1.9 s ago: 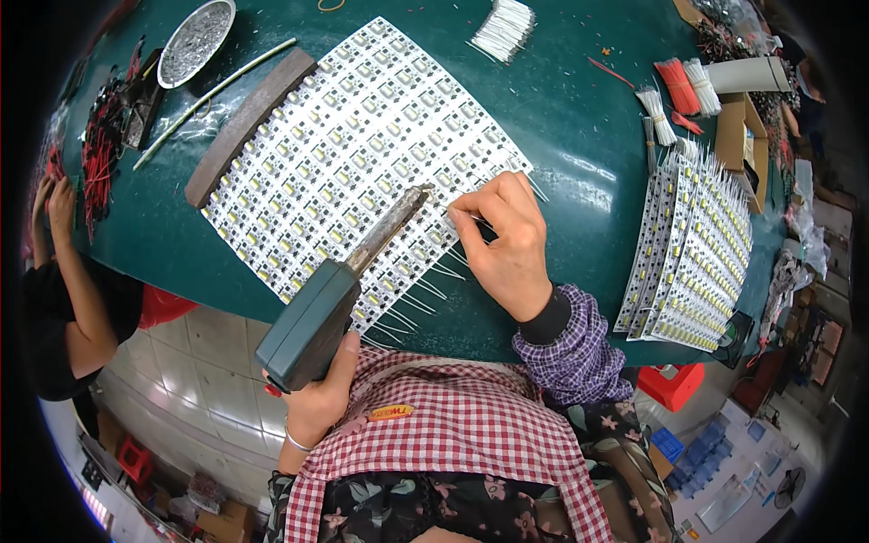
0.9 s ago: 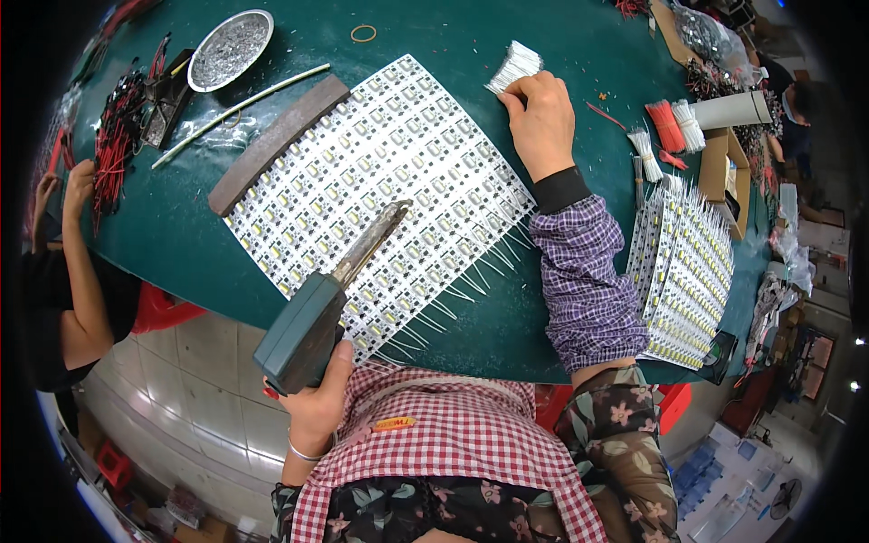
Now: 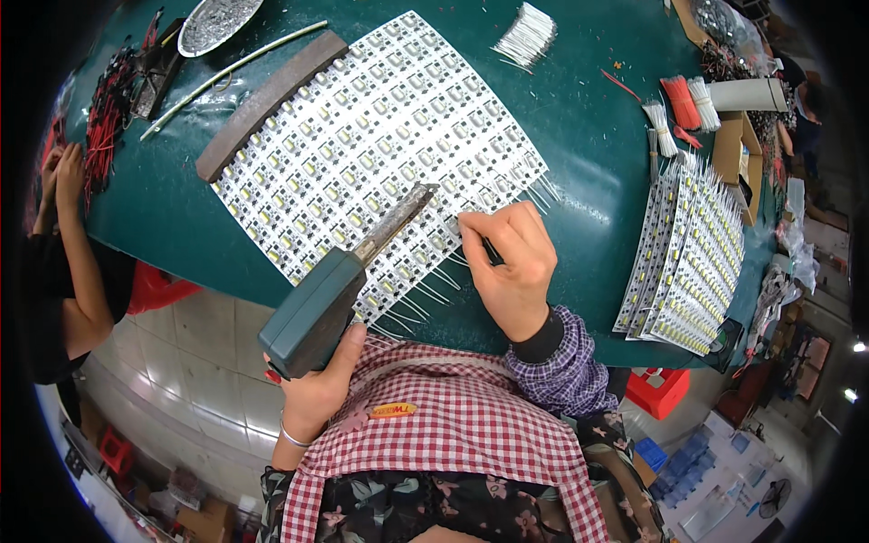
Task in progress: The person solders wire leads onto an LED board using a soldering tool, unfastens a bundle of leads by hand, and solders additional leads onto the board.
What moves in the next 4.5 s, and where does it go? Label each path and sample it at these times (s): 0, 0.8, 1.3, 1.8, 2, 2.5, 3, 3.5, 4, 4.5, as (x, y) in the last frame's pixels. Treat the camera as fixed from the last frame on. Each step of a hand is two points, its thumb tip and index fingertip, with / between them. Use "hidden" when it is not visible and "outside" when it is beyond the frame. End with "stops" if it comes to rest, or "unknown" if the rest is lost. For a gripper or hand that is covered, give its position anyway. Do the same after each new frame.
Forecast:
dark green soldering gun: (334, 286) (357, 285) (353, 287) (356, 283) (340, 289) (340, 289) (345, 294) (343, 299) stops
left hand: (356, 330)/(337, 308) (369, 324)/(358, 310) (363, 324)/(351, 310) (365, 322)/(354, 309) (355, 330)/(346, 317) (357, 328)/(343, 314) (359, 332)/(344, 317) (359, 336)/(344, 322) stops
right hand: (468, 229)/(468, 220) (464, 227)/(464, 216) (463, 227)/(465, 214) (462, 227)/(464, 216) (465, 225)/(464, 215) (464, 224)/(469, 214) (463, 228)/(465, 220) (465, 227)/(464, 218) (464, 226)/(466, 222) (452, 233)/(452, 231)

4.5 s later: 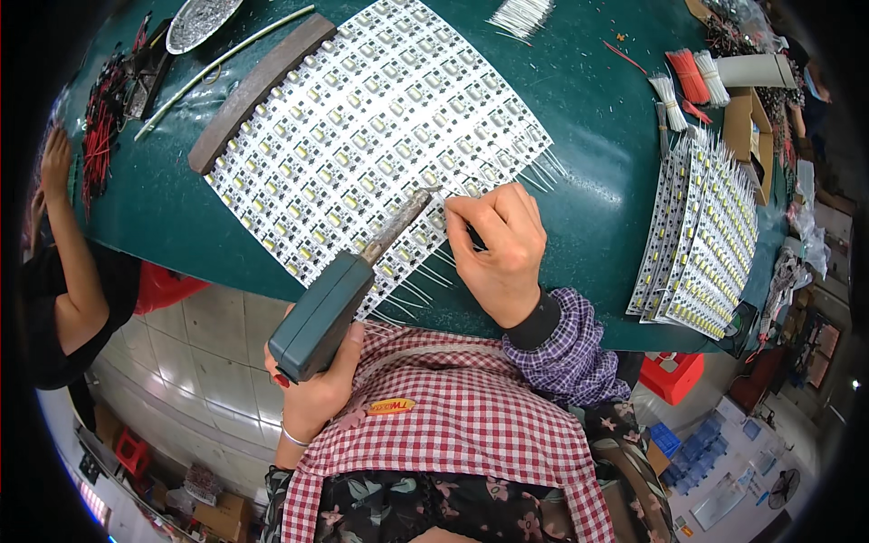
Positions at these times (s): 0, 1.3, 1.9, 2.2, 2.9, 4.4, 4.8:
dark green soldering gun: (341, 288) (345, 287) (328, 292) (328, 289) stops
small bunch of white wire leads: (445, 202) (443, 203) (444, 203) (448, 202) (468, 193) (475, 203) (474, 198)
right hand: (455, 212)/(454, 209) (454, 214)/(452, 210) (454, 214)/(453, 211) (457, 213)/(461, 207) (479, 208)/(479, 194) (483, 217)/(493, 208) (481, 213)/(491, 203)

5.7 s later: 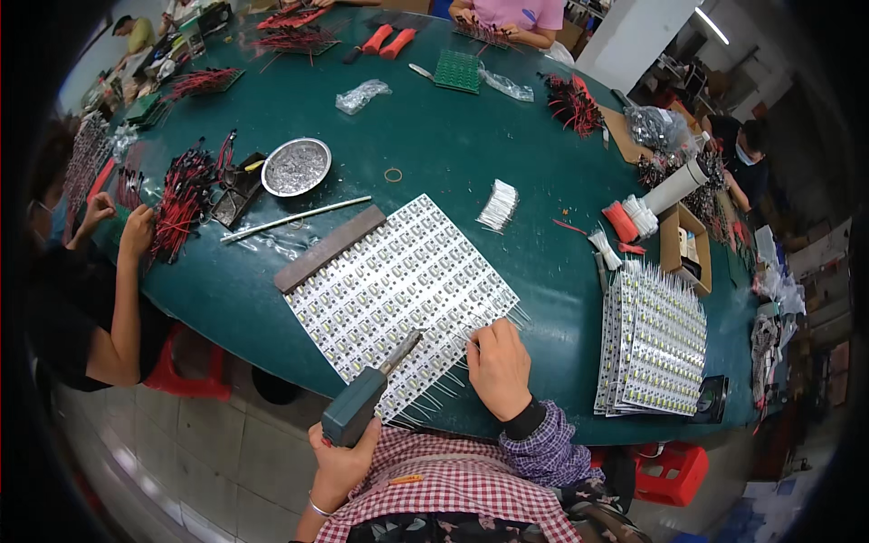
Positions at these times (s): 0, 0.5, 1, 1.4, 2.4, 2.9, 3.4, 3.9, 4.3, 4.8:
dark green soldering gun: (364, 394) (361, 397) (346, 389) (351, 379) (352, 398) (344, 401) (365, 407) (378, 407) (373, 411) (368, 411)
small bunch of white wire leads: hidden hidden hidden hidden (500, 208) (452, 318) (444, 346) (442, 347) (446, 348) (450, 350)
left hand: (377, 425)/(357, 409) (372, 424)/(353, 413) (360, 420)/(330, 407) (365, 406)/(339, 395) (371, 428)/(343, 414) (369, 433)/(353, 414) (381, 437)/(369, 424) (388, 433)/(379, 423) (384, 435)/(377, 424) (380, 436)/(373, 425)
right hand: (472, 345)/(478, 341) (486, 346)/(489, 347) (496, 229)/(496, 227) (493, 231)/(491, 226) (496, 224)/(495, 223) (463, 328)/(458, 321) (459, 355)/(452, 345) (465, 361)/(451, 346) unknown

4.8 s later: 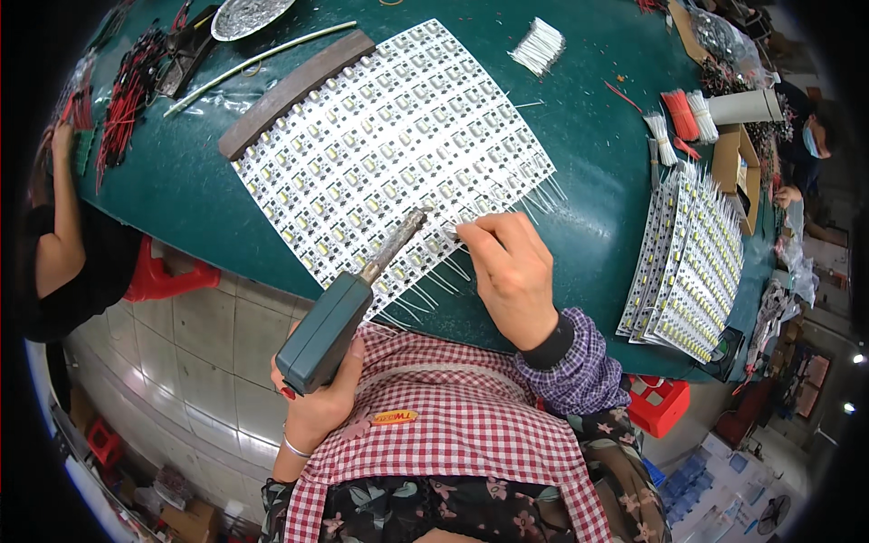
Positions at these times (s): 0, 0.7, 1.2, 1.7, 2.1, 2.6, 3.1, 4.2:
small bunch of white wire leads: (455, 228) (440, 226) (441, 226) (441, 226) (443, 226) (435, 233) (433, 234) (439, 243)
right hand: (480, 250)/(465, 230) (454, 243)/(451, 227) (456, 243)/(452, 228) (454, 244)/(452, 228) (457, 244)/(453, 230) (449, 250)/(444, 235) (446, 248)/(441, 236) (457, 259)/(448, 245)

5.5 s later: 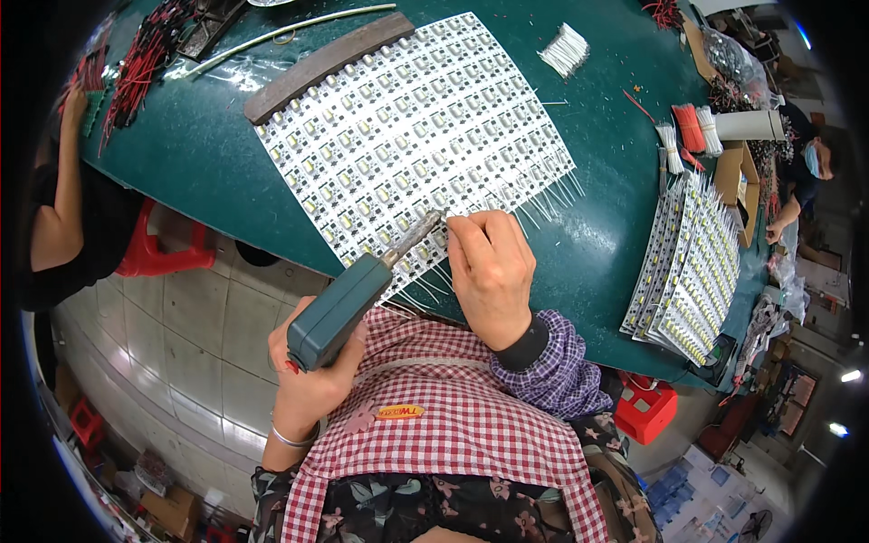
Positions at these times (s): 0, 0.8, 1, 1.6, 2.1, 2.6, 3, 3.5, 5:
dark green soldering gun: (356, 289) (340, 295) (338, 295) (339, 296) (353, 295) (355, 293) (343, 299) (339, 303) (333, 313)
small bunch of white wire leads: (448, 219) (458, 233) (459, 235) (457, 230) (446, 223) (445, 219) (447, 219) (444, 224) (437, 232)
left hand: (358, 332)/(350, 312) (350, 333)/(341, 316) (348, 334)/(338, 317) (352, 334)/(341, 319) (360, 335)/(350, 317) (359, 334)/(353, 318) (354, 337)/(345, 321) (351, 340)/(341, 324) (348, 350)/(337, 334)
right hand: (459, 237)/(457, 222) (471, 248)/(468, 235) (472, 248)/(470, 237) (470, 246)/(468, 232) (459, 246)/(456, 225) (459, 244)/(455, 223) (458, 243)/(455, 222) (458, 239)/(454, 226) (453, 248)/(449, 236)

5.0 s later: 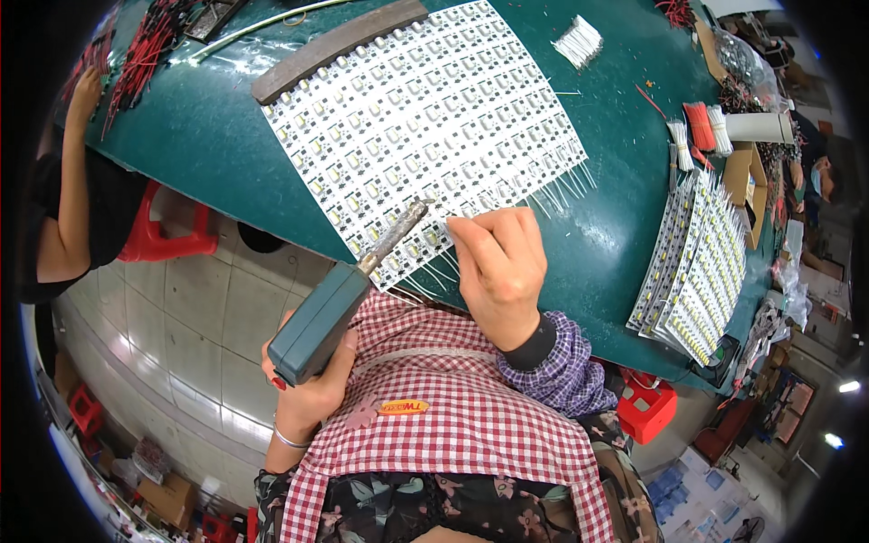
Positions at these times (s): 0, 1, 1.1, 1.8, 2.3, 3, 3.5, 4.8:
dark green soldering gun: (337, 299) (332, 302) (332, 302) (334, 306) (337, 307) (327, 311) (331, 313) (321, 317)
small bunch of white wire leads: (447, 219) (440, 217) (440, 217) (432, 225) (432, 223) (433, 224) (422, 232) (418, 235)
left hand: (351, 337)/(340, 321) (347, 339)/(335, 325) (347, 340)/(335, 325) (344, 344)/(334, 331) (346, 344)/(335, 331) (340, 348)/(330, 335) (341, 348)/(331, 335) (334, 354)/(322, 345)
right hand: (463, 235)/(459, 222) (448, 233)/(446, 221) (448, 234)/(447, 221) (451, 234)/(444, 228) (451, 230)/(444, 228) (449, 235)/(443, 227) (435, 242)/(434, 237) (430, 243)/(428, 236)

